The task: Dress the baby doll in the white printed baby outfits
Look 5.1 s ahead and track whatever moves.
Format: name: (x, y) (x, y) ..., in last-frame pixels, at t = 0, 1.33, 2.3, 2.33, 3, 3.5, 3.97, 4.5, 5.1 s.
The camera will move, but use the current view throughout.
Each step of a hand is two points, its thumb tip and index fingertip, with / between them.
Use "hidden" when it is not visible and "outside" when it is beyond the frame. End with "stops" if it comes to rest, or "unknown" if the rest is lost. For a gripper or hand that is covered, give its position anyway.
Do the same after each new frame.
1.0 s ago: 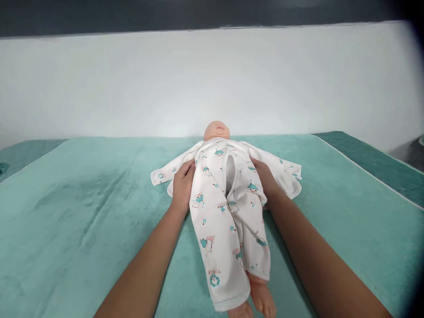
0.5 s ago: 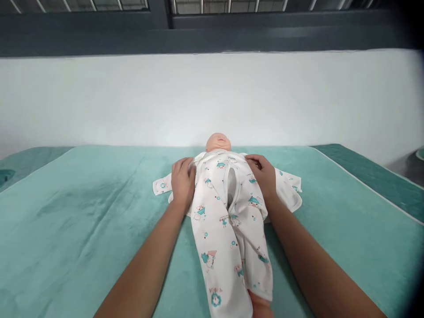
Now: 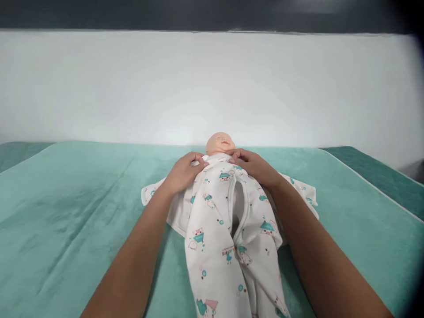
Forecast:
white printed baby shirt: (222, 168) (228, 185) (220, 193) (221, 193) (220, 196) (223, 195) (229, 193) (238, 192) (234, 195)
left hand: (207, 162)/(204, 166) (225, 193)/(218, 211) (274, 272)/(250, 282) (279, 273)/(251, 282) (171, 187)/(170, 182) (190, 170)/(196, 167) (223, 165)/(231, 161) (234, 171)/(236, 164) (230, 176)/(244, 173)
right hand: (231, 159)/(235, 164) (225, 180)/(210, 180) (237, 170)/(229, 166) (237, 169)/(229, 164) (217, 175)/(209, 164) (215, 174)/(211, 163) (248, 156)/(244, 155) (272, 176)/(286, 183) (253, 219)/(268, 223)

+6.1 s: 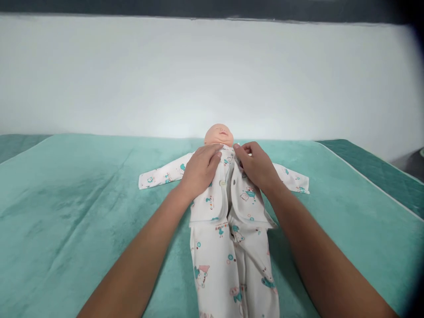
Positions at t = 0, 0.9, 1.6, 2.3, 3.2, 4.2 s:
left hand: (219, 153)/(225, 147) (225, 141)/(227, 140) (218, 146)/(218, 137) (216, 149)/(217, 138) (220, 165)/(220, 167) (224, 164)/(225, 162)
right hand: (234, 146)/(238, 153) (228, 140)/(227, 146) (222, 151)/(223, 148) (223, 155)/(222, 146) (234, 166)/(236, 173) (226, 172)/(228, 169)

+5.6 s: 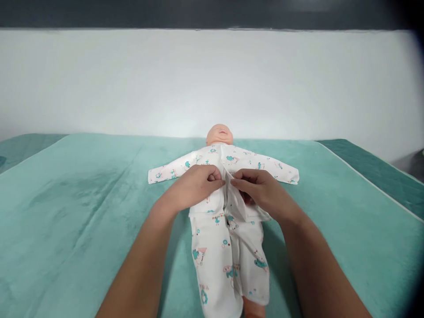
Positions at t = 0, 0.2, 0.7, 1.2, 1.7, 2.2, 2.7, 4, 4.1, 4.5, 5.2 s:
left hand: (225, 180)/(216, 188) (227, 177)/(221, 186) (228, 177)/(222, 188) (226, 179)/(222, 190) (227, 180)/(221, 190) (225, 180)/(222, 188) (231, 184)/(221, 192) (225, 180)/(223, 188) (224, 181)/(220, 190) (220, 185)/(213, 196) (199, 156)/(202, 157)
right hand: (232, 180)/(243, 193) (231, 175)/(238, 188) (230, 173)/(233, 188) (233, 171)/(234, 185) (227, 186)/(232, 180) (230, 180)/(233, 179) (229, 187)/(230, 180) (229, 178)/(230, 178) (229, 178)/(230, 179) (226, 181)/(230, 180) (251, 162)/(247, 154)

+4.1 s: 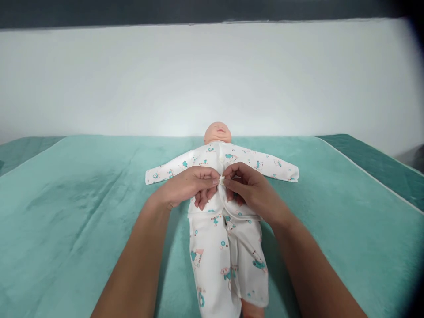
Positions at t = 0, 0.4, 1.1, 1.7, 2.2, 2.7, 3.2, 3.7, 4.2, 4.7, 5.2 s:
left hand: (221, 182)/(217, 191) (216, 185)/(209, 197) (195, 156)/(198, 157) (168, 181)/(169, 165) (150, 176)/(154, 164) (152, 173)/(156, 165) (158, 175)/(160, 160) (162, 174)/(162, 160) (163, 174)/(164, 163) (153, 175)/(156, 158) (152, 184)/(154, 166)
right hand: (225, 178)/(226, 179) (223, 182)/(227, 180) (248, 161)/(245, 153) (276, 172)/(273, 163) (293, 165)/(292, 160) (292, 161)/(293, 156) (293, 161)/(291, 155) (287, 164)/(288, 157) (293, 168)/(288, 151) (292, 167)/(290, 154) (271, 211)/(268, 194)

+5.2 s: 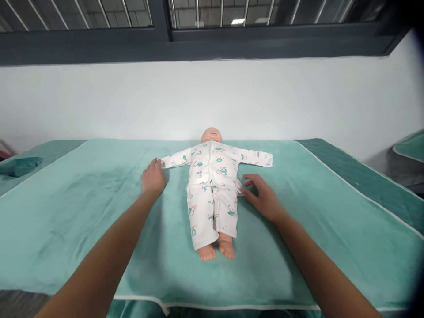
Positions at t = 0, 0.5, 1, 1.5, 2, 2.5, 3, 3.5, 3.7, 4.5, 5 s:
left hand: (159, 173)/(161, 160) (183, 196)/(182, 186) (188, 192)/(187, 195) (186, 192)/(189, 183) (196, 185)/(200, 179) (197, 206)/(202, 199) (198, 254)/(204, 233) (192, 251)/(194, 248) (187, 250)/(189, 247) (199, 257)/(200, 237) (190, 257)/(193, 242)
right hand: (244, 188)/(244, 177) (240, 196)/(240, 197) (239, 196)/(237, 189) (228, 184)/(223, 177) (230, 181)/(225, 178) (223, 195)/(222, 192) (227, 244)/(222, 239) (218, 252)/(210, 245) (212, 241)/(207, 245) (219, 258)/(213, 255) (224, 264)/(214, 260)

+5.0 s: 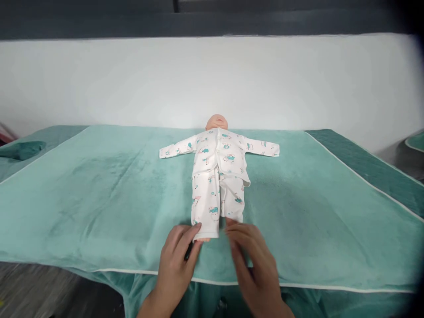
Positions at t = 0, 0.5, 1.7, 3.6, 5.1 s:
left hand: (196, 239)/(199, 224) (226, 241)/(231, 222) (229, 244)/(239, 239) (186, 150)/(183, 147) unknown
right hand: (231, 245)/(222, 240) (240, 221)/(238, 214) (251, 242)/(245, 242) (260, 143)/(253, 141) (309, 162)/(303, 160)

